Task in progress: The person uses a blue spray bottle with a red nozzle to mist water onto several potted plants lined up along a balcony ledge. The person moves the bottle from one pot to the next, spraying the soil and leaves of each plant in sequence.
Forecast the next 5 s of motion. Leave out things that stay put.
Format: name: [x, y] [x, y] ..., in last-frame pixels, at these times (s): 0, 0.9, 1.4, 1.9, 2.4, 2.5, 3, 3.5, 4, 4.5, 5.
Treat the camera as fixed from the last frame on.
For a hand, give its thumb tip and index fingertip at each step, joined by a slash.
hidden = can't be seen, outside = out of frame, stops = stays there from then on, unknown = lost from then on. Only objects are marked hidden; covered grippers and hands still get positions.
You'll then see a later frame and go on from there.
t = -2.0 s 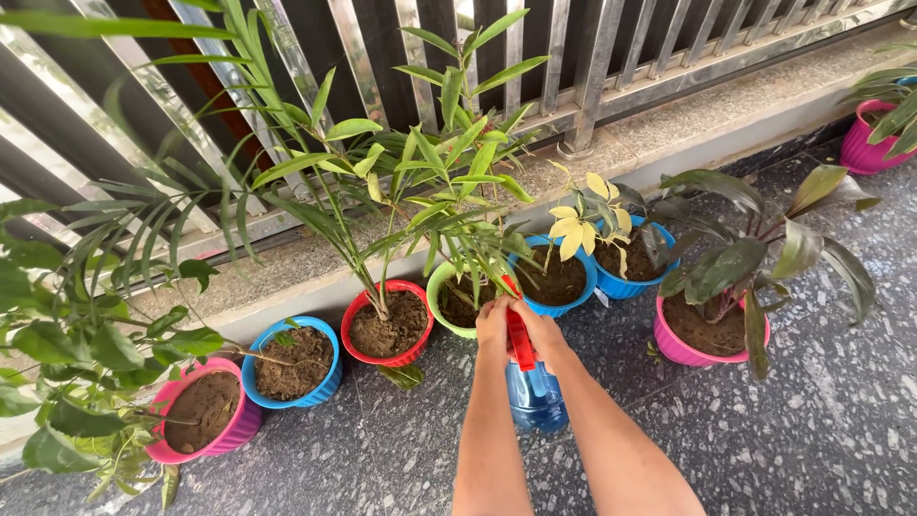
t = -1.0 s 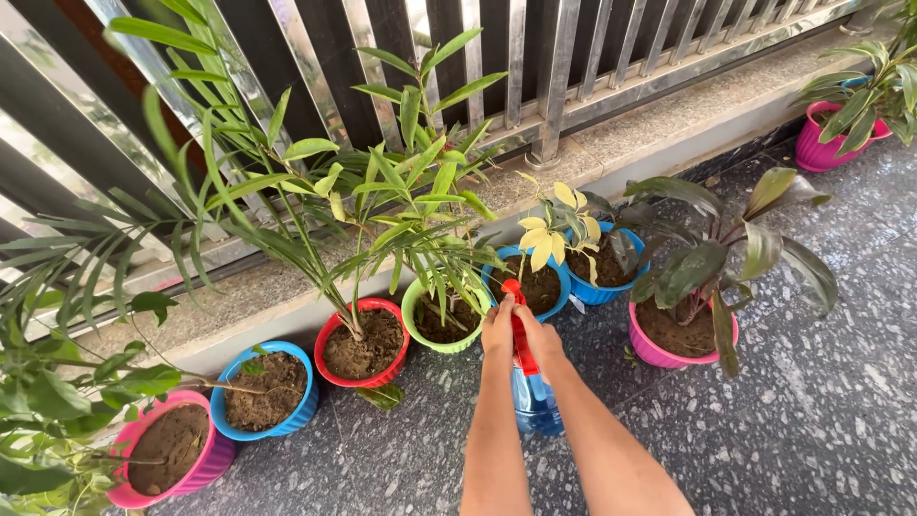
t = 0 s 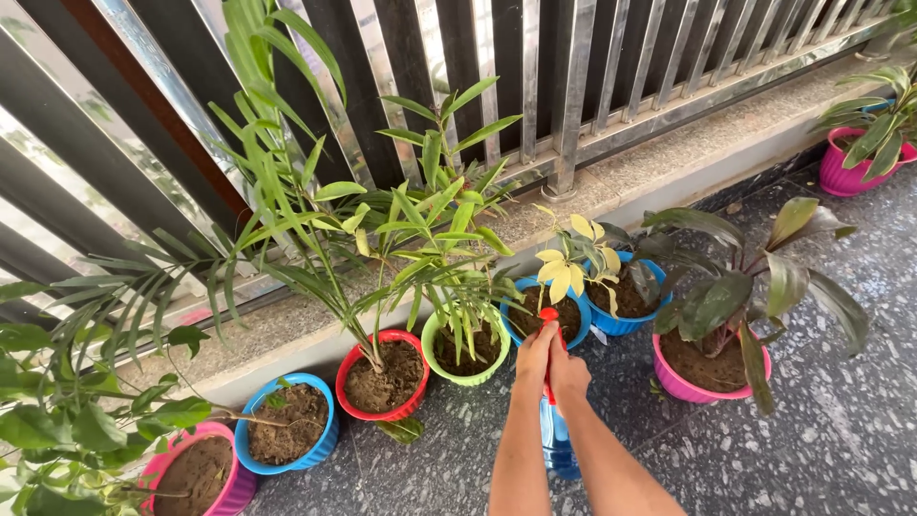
left hand: [552, 323]/[551, 332] [543, 318]/[555, 336] [551, 323]/[547, 332] [557, 319]/[551, 329] [567, 334]/[556, 334] stops

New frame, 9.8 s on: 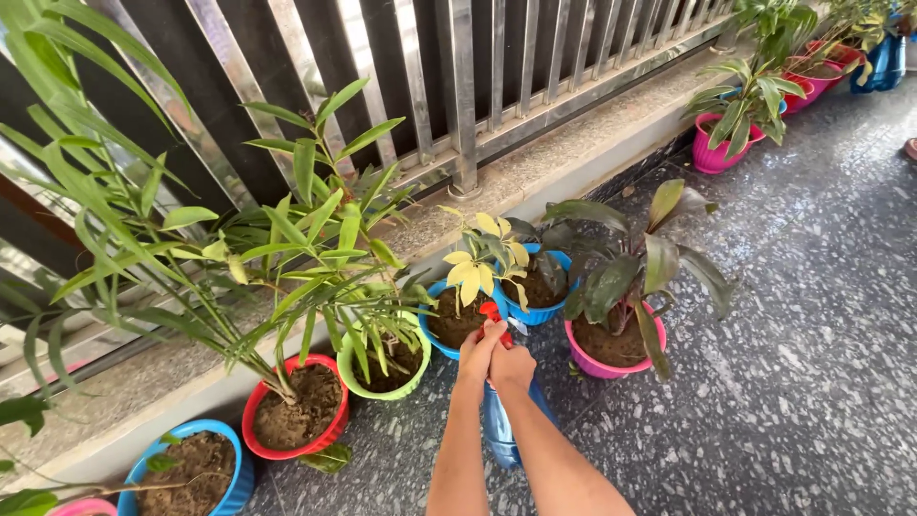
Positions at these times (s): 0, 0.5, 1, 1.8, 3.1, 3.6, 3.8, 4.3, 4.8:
blue spray bottle with red nozzle: [497, 409] [502, 403] [513, 395] [520, 391] [535, 383] [538, 383] [538, 382] [538, 384] [537, 389]
left hand: [501, 324]/[501, 331] [510, 317]/[506, 319] [521, 331]/[510, 318] [530, 323]/[521, 312] [551, 316]/[547, 305] [552, 313]/[547, 303] [555, 314]/[550, 306] [555, 317]/[547, 305] [554, 311]/[537, 311]
right hand: [490, 327]/[498, 356] [496, 318]/[503, 351] [508, 317]/[515, 343] [515, 308]/[521, 343] [536, 310]/[541, 337] [533, 303]/[546, 335] [537, 303]/[546, 334] [537, 306]/[545, 330] [536, 305]/[549, 341]

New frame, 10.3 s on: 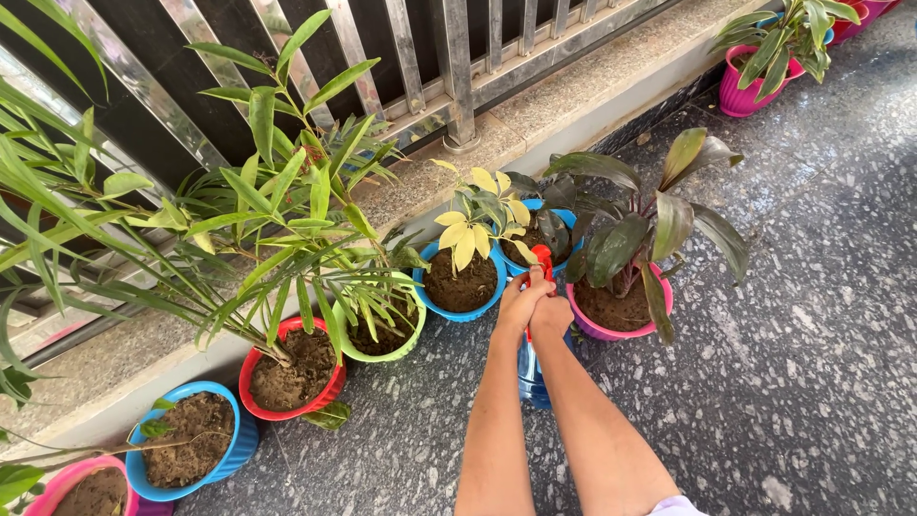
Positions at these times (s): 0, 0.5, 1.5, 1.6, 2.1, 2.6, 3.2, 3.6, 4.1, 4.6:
blue spray bottle with red nozzle: [530, 354] [535, 381] [537, 381] [536, 380] [539, 376] [558, 379] stops
left hand: [551, 285]/[535, 274] [571, 316]/[562, 304] [579, 321]/[572, 293] [579, 322]/[572, 292] [572, 284]/[584, 297] [569, 303]/[573, 294] [563, 303]/[571, 299] [566, 295]/[575, 302] [570, 302]/[579, 298] [579, 295]/[581, 303]
right hand: [533, 270]/[545, 306] [561, 301]/[555, 334] [574, 296]/[562, 331] [573, 297]/[563, 330] [585, 293]/[567, 329] [580, 304]/[564, 323] [574, 306]/[566, 323] [576, 301]/[565, 327] [580, 307]/[573, 325] [587, 301]/[567, 330]

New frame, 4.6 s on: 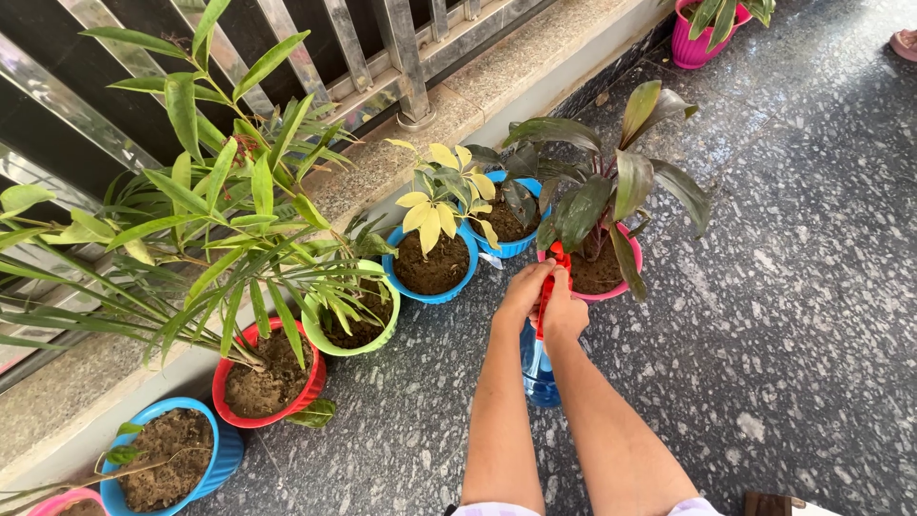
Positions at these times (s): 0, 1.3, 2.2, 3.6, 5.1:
blue spray bottle with red nozzle: [539, 351] [569, 378] [578, 366] [559, 370] [549, 356]
left hand: [549, 260]/[553, 269] [583, 292]/[575, 289] [579, 276]/[580, 277] [571, 283]/[571, 278] [552, 275]/[549, 268]
right hand: [558, 266]/[541, 297] [589, 305]/[579, 331] [593, 286]/[583, 308] [579, 292]/[569, 315] [559, 282]/[560, 298]

